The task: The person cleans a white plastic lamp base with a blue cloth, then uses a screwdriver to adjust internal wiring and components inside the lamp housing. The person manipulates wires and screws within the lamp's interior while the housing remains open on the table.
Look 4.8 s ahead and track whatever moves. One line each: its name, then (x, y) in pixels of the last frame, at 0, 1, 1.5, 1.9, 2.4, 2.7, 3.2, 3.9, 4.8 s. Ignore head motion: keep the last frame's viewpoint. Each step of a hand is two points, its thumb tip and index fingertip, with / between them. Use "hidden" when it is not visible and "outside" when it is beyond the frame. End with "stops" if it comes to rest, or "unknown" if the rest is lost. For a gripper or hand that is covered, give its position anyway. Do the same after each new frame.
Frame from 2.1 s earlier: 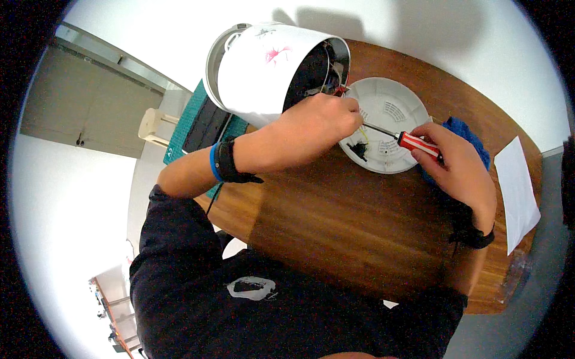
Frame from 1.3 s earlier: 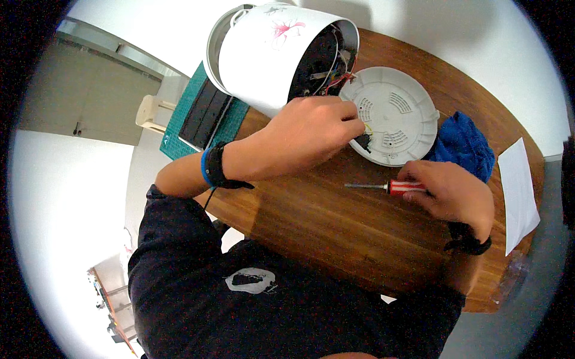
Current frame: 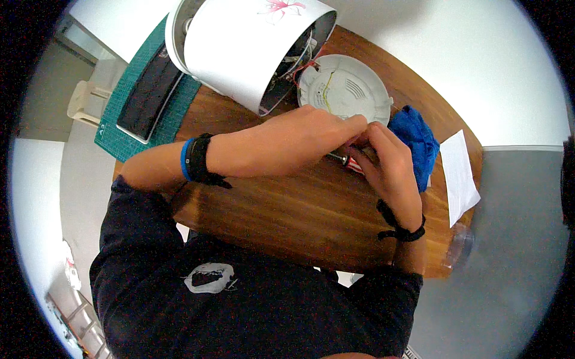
round white plastic base cover: (344, 94) (344, 94) (344, 94) (344, 94) (344, 94) (345, 100) (343, 102) (342, 102) (349, 126)
blue cloth: (415, 144) (415, 144) (415, 144) (415, 144) (415, 144) (415, 144) (415, 144) (415, 144) (418, 202)
clear plastic container: (459, 247) (459, 247) (463, 235) (464, 227) (473, 168) (451, 106) (409, 96) stops
left hand: (339, 144)/(353, 130) (315, 164)/(337, 139) (330, 165)/(360, 141) (327, 160)/(357, 136) (325, 158)/(356, 137) (330, 156)/(357, 137) (328, 155)/(352, 138) (324, 157)/(352, 138) (327, 163)/(340, 158)
right hand: (352, 151)/(354, 138) (466, 196)/(471, 199) (460, 219)/(462, 219) (456, 218)/(458, 214) (453, 168)/(455, 163) (435, 134)/(433, 129) (424, 131)/(424, 123) (397, 170)/(395, 152) (431, 214)/(432, 189)

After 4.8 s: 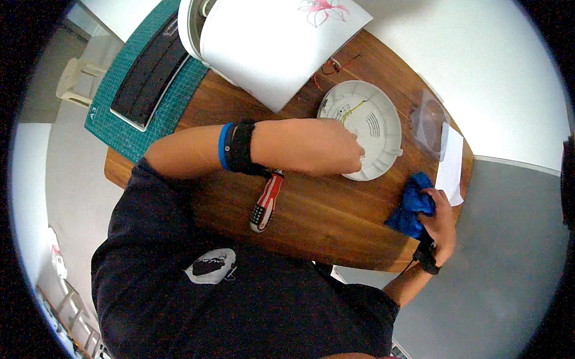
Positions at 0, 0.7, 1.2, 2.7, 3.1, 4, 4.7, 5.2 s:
round white plastic base cover: (360, 130) (362, 132) (366, 139) (365, 140) (374, 141) (384, 131) (396, 111) (395, 101)
blue cloth: (413, 206) (371, 147) (384, 156) (377, 150) (386, 148) (383, 147) (390, 136) (380, 127)
left hand: (335, 165)/(348, 161) (334, 158)/(329, 153) (337, 159)/(331, 153) (334, 156)/(330, 155) (347, 124)/(365, 103) (387, 118)/(412, 90) (399, 111)/(425, 83) (399, 106)/(427, 82)
right hand: (422, 216)/(424, 193) (378, 165)/(371, 130) (398, 161)/(387, 134) (391, 161)/(376, 133) (390, 157)/(392, 121) (384, 156)/(405, 127) (394, 148)/(404, 120) (392, 131)/(396, 104)

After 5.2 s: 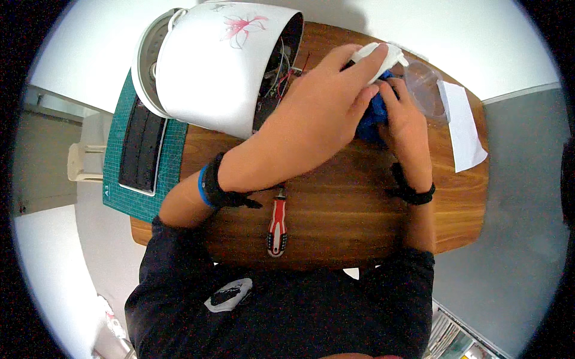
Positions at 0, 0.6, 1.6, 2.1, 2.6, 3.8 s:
round white plastic base cover: (368, 83) (363, 78) (366, 73) (371, 76) (384, 83) (376, 115)
blue cloth: (374, 112) (348, 145) (374, 113) (364, 127) (384, 118) (427, 156)
left hand: (367, 88)/(386, 48) (367, 89)/(400, 59) (357, 92)/(371, 46) (364, 96)/(378, 50) (367, 114)/(394, 63) (344, 97)/(384, 72)
right hand: (384, 112)/(376, 84) (352, 141)/(336, 115) (362, 123)/(379, 81) (347, 147)/(333, 133) (387, 104)/(389, 76) (426, 169)/(430, 134)

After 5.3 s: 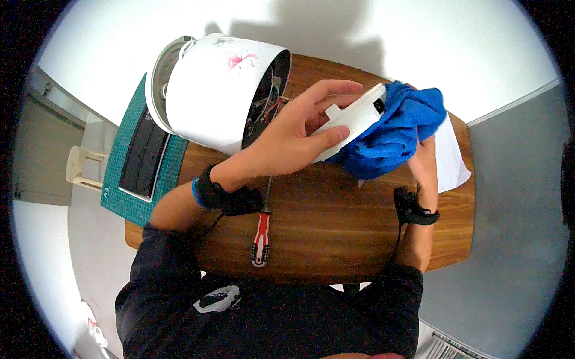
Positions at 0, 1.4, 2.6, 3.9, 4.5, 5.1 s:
round white plastic base cover: (349, 124) (319, 109) (317, 121) (327, 138) (321, 128) (345, 128)
blue cloth: (392, 131) (343, 162) (345, 178) (347, 137) (344, 221) (346, 221)
left hand: (352, 134)/(358, 88) (320, 139)/(312, 99) (298, 102)/(305, 97) (322, 157)/(326, 119) (323, 173)/(332, 119) (345, 190)/(369, 145)
right hand: (397, 124)/(403, 109) (345, 144)/(343, 124) (358, 179)/(346, 166) (354, 154)/(341, 140) (359, 230)/(337, 215) (374, 163)/(380, 123)

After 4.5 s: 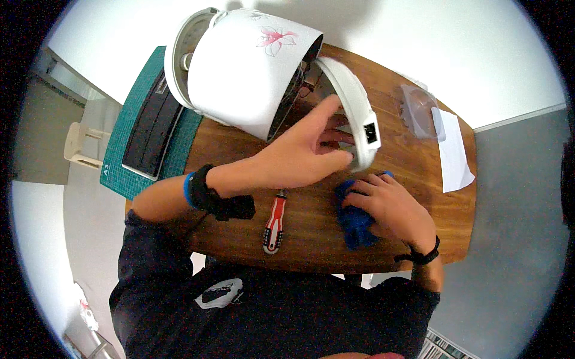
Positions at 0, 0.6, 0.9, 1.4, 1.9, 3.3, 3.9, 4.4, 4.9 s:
white housing with pink flower print: (244, 72) (244, 72) (244, 72) (244, 72) (231, 54) (250, 57) (247, 59) (242, 77) (234, 91)
round white plastic base cover: (347, 114) (366, 118) (352, 119) (362, 116) stops
stars-and-stripes handled screwdriver: (277, 214) (277, 214) (277, 214) (277, 214) (277, 214) (299, 184) (310, 153) (315, 155) (318, 151)
blue cloth: (361, 210) (341, 222) stops
left hand: (348, 159)/(359, 107) (365, 178)/(392, 136) (349, 182)/(377, 148) (329, 148)/(354, 124) (283, 101)/(306, 63) (264, 91)/(300, 41) (290, 102)/(309, 61) (271, 137)/(306, 101) (237, 137)/(289, 88)
right hand: (370, 221)/(351, 204) (391, 156)/(399, 117) (396, 144)/(400, 115) (397, 142)/(397, 122) (330, 140)/(315, 108) (290, 170)/(302, 158) (317, 170)/(305, 146) (312, 164)/(316, 143) (307, 164)/(320, 140)

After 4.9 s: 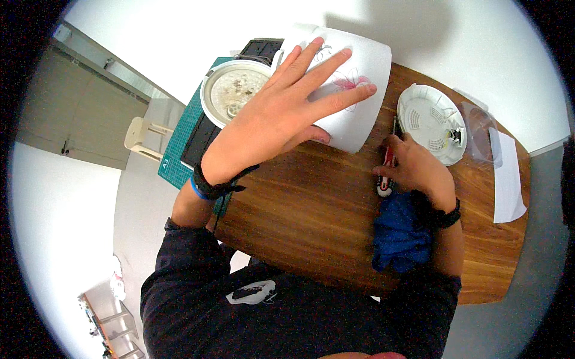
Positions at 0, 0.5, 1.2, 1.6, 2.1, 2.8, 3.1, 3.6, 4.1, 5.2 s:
white housing with pink flower print: (322, 88) (328, 89) (318, 81) (314, 74) (323, 74) (339, 71) (360, 74) (368, 74) (368, 75) (344, 76)
stars-and-stripes handled screwdriver: (389, 160) (370, 159) (370, 159) (370, 159) (370, 159) (370, 159) (369, 163) (386, 166) (404, 155) (408, 135)
left hand: (318, 134)/(371, 90) (259, 96)/(229, 56) (267, 99)/(229, 60) (288, 115)/(251, 61) (278, 110)/(256, 70) (287, 106)/(284, 64) (305, 104)/(308, 78) (371, 128)/(369, 113) (369, 124)/(366, 117) (351, 112)/(356, 106)
right hand: (378, 170)/(392, 149) (391, 140)/(394, 104) (370, 116)/(381, 88) (355, 139)/(355, 121) (342, 149)/(323, 134) (354, 166)/(345, 147) (371, 155)/(377, 147) (379, 167)/(386, 154) (406, 166)/(402, 144) (417, 141)/(418, 125)

